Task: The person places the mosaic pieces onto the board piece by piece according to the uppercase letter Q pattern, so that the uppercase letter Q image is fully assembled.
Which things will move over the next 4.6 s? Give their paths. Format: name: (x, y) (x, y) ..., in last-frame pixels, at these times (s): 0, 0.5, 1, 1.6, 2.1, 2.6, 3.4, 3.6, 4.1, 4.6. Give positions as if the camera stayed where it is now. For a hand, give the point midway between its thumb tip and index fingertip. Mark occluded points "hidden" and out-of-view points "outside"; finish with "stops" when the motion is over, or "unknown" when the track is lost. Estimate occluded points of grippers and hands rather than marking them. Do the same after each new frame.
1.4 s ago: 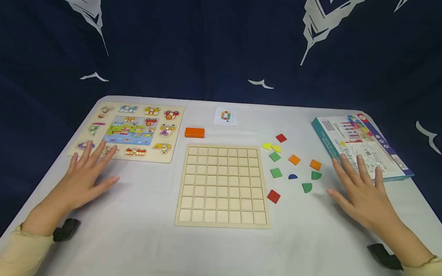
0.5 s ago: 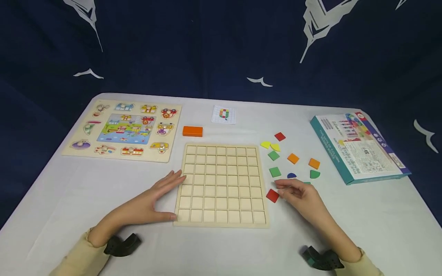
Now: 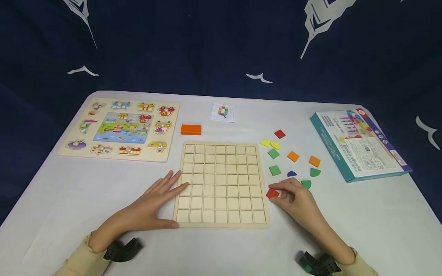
red square tile: (272, 194) (274, 192) (244, 179) (222, 188) stops
light green square tile: (275, 170) (275, 170) (275, 170) (275, 170) (275, 170) (275, 170) (276, 170) (277, 170) (251, 158) (211, 177)
right hand: (274, 194) (277, 191) (252, 177) (228, 186) (227, 186) (276, 156) (281, 171) (283, 169) (260, 157) (220, 173)

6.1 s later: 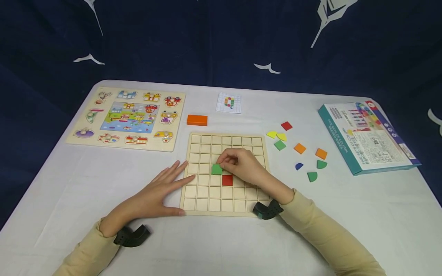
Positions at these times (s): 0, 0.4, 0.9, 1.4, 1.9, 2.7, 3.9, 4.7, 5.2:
light green square tile: (217, 169) (236, 165) (238, 169) stops
green quarter-circle tile: (312, 176) (312, 176) (312, 176) (312, 176) (312, 176) (315, 178) (240, 177) (238, 180) (238, 180)
right hand: (225, 165) (243, 162) (246, 166) (272, 161) (322, 175) (319, 179) (248, 175) (247, 178) (285, 141)

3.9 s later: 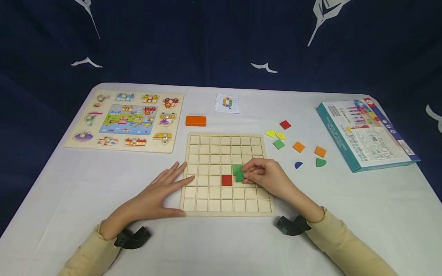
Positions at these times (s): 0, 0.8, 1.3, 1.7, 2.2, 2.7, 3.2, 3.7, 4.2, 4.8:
light green square tile: (278, 144) (278, 144) (278, 144) (278, 144) (278, 144) (278, 144) (273, 140) (244, 151) (239, 158) (237, 159)
right hand: (248, 175) (246, 177) (284, 140) (288, 137) (285, 141) (280, 143) (278, 139) (248, 152) (241, 159) (240, 158)

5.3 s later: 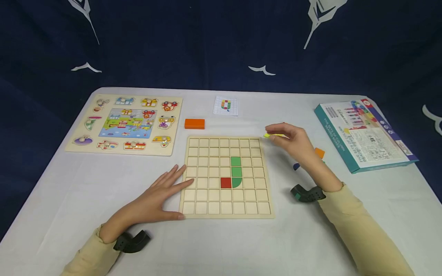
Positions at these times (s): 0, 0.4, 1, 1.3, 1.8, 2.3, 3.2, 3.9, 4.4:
orange square tile: (298, 148) (298, 148) (297, 147) (295, 147) (282, 134) (229, 143) (214, 160) stops
right hand: (273, 133) (304, 138) (299, 146) (298, 146) (284, 133) (231, 143) (214, 160) (238, 140) (305, 133)

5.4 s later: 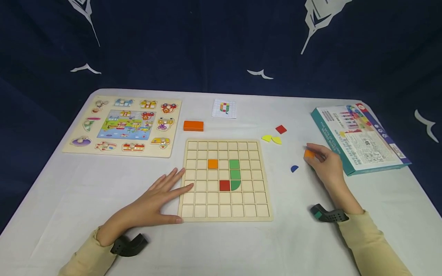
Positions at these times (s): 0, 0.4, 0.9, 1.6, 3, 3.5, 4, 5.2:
orange square tile: (309, 154) (307, 153) (285, 142) (218, 164) (212, 176) stops
right hand: (311, 152) (310, 151) (286, 141) (220, 165) (215, 174) (260, 131) (290, 121) (287, 123)

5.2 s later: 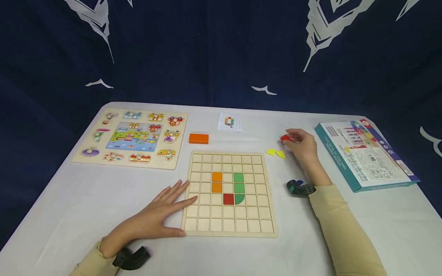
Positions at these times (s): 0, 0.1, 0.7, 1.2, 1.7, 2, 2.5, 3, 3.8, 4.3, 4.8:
red square tile: (286, 138) (284, 135) (242, 147) (230, 163) (228, 166) stops
right hand: (291, 136) (289, 133) (246, 147) (233, 162) (231, 165) (230, 166) (242, 153) (288, 149) (287, 155) (290, 152) (282, 146)

